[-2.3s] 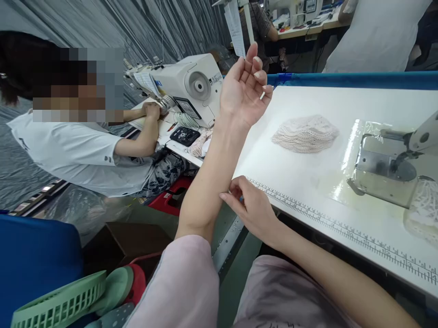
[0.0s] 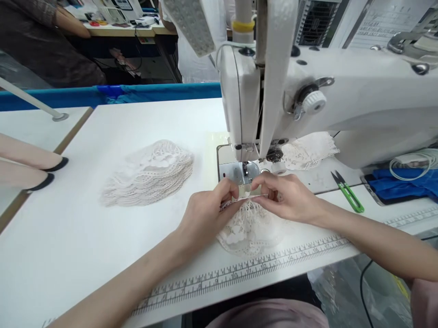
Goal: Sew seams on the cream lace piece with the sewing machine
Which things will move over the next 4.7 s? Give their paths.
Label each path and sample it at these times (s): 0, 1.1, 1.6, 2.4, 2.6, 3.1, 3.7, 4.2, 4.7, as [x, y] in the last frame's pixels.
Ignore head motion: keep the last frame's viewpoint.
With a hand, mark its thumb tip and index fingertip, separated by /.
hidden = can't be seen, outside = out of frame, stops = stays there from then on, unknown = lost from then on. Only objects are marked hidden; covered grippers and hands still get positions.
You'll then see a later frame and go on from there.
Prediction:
cream lace piece: [250, 226] [251, 233] [258, 224] [260, 227] [258, 224] [256, 210] [255, 204] [256, 199] [252, 193]
left hand: [241, 196]/[233, 199] [241, 205]/[250, 207] [243, 203]/[250, 197] [248, 211]/[253, 203] [246, 211]/[251, 202] [246, 201]/[252, 188] [246, 197]/[249, 184] [247, 194]/[250, 182] [247, 206]/[246, 191]
right hand: [253, 198]/[249, 192] [259, 218]/[264, 225] [251, 188]/[249, 193] [250, 196]/[241, 180] [243, 192]/[234, 172] [264, 187]/[255, 180] [263, 182]/[256, 176] [264, 180]/[257, 174] [261, 192]/[259, 188]

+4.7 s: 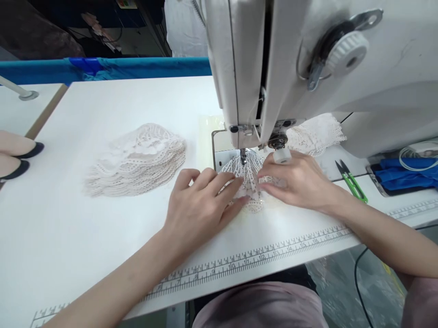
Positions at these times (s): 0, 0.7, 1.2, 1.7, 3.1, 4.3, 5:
cream lace piece: [250, 182] [252, 169] [249, 175] [248, 177] [248, 171] [244, 165] [241, 156]
left hand: [245, 197]/[244, 181] [246, 181]/[247, 174] [247, 188]/[236, 205] [243, 188]/[237, 206] [241, 193]/[250, 182] [242, 193]/[250, 180] [241, 184]/[246, 171]
right hand: [260, 182]/[259, 179] [265, 171]/[255, 173] [261, 178]/[254, 183] [260, 187]/[256, 185] [261, 179]/[259, 187] [259, 177]/[252, 178] [255, 174]/[250, 168]

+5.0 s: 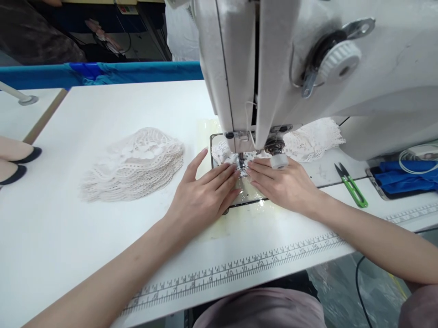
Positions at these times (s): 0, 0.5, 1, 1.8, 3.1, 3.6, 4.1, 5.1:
cream lace piece: [238, 160] [238, 159] [238, 157] [239, 157] [252, 194] [251, 192] [243, 178] [244, 182]
left hand: [238, 189]/[244, 175] [239, 186]/[244, 172] [239, 186]/[246, 172] [238, 182]/[239, 162] [247, 200]/[250, 179] [248, 199]/[249, 178] [237, 197]/[244, 193] [234, 195]/[244, 180]
right hand: [253, 179]/[248, 172] [254, 178]/[250, 173] [253, 177]/[251, 173] [254, 176]/[250, 172] [264, 173]/[253, 174] [263, 173]/[252, 174] [246, 217]/[248, 184] [255, 186]/[249, 190]

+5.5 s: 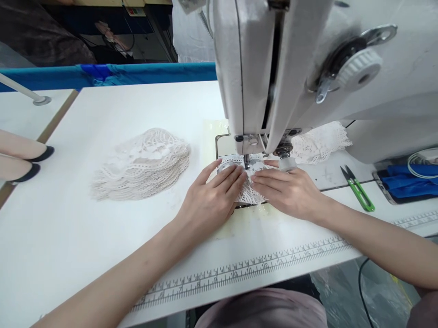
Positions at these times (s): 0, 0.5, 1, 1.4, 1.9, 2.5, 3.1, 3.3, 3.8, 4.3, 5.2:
cream lace piece: [248, 180] [248, 176] [246, 169] [245, 162] [244, 158] [241, 154] [247, 216] [251, 229] [259, 230] [258, 235] [260, 239]
left hand: [237, 189]/[248, 176] [237, 193]/[248, 180] [243, 196]/[251, 184] [244, 190]/[250, 175] [244, 191]/[250, 176] [244, 184]/[249, 162] [252, 216]/[250, 209] [240, 191]/[229, 182] [240, 196]/[241, 202] [242, 199]/[243, 203] [248, 203]/[249, 205]
right hand: [263, 184]/[254, 187] [260, 186]/[253, 185] [261, 185]/[252, 184] [263, 179]/[252, 179] [257, 182]/[253, 177] [256, 181]/[255, 173] [260, 205]/[255, 220] [275, 199]/[271, 219] [256, 195]/[251, 188] [256, 201]/[248, 195] [259, 204]/[258, 201]

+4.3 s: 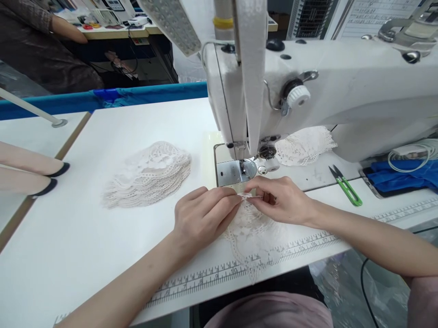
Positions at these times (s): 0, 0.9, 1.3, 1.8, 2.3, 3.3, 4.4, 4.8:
cream lace piece: [253, 230] [254, 233] [254, 236] [257, 236] [266, 223] [262, 196] [260, 189] [258, 184]
left hand: [238, 199]/[238, 202] [243, 202]/[244, 203] [240, 203]/[241, 208] [238, 203]/[243, 205] [246, 198]/[242, 189] [245, 197]/[250, 186] [244, 190]/[246, 180] [243, 190]/[246, 179]
right hand: [251, 200]/[243, 195] [253, 201]/[252, 200] [256, 207]/[255, 210] [259, 212]/[257, 214] [253, 184]/[249, 189] [251, 182]/[254, 174] [255, 174]/[252, 162] [251, 192]/[252, 175]

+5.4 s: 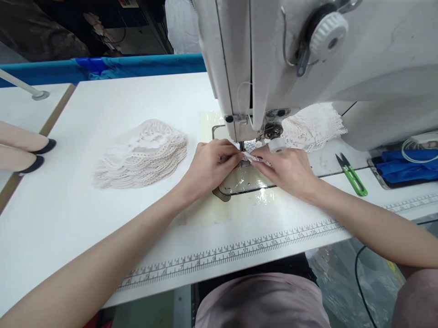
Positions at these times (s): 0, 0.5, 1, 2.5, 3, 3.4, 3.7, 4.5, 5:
cream lace piece: [257, 157] [254, 159] [254, 157] [255, 155] [261, 165] [254, 176] [235, 170] [219, 157] [218, 158]
left hand: [241, 152]/[246, 162] [240, 179]/[247, 178] [240, 177]/[246, 172] [239, 166]/[241, 159] [243, 171]/[248, 162] [236, 174]/[231, 173] [212, 158]/[220, 156] [248, 186]/[246, 174] [245, 187]/[248, 173]
right hand: [254, 159]/[255, 156] [258, 171]/[253, 177] [259, 168]/[253, 174] [251, 168]/[248, 159] [261, 156]/[253, 153] [274, 151]/[261, 154] [275, 160]/[255, 166] [265, 168]/[250, 172] [265, 168]/[250, 170]

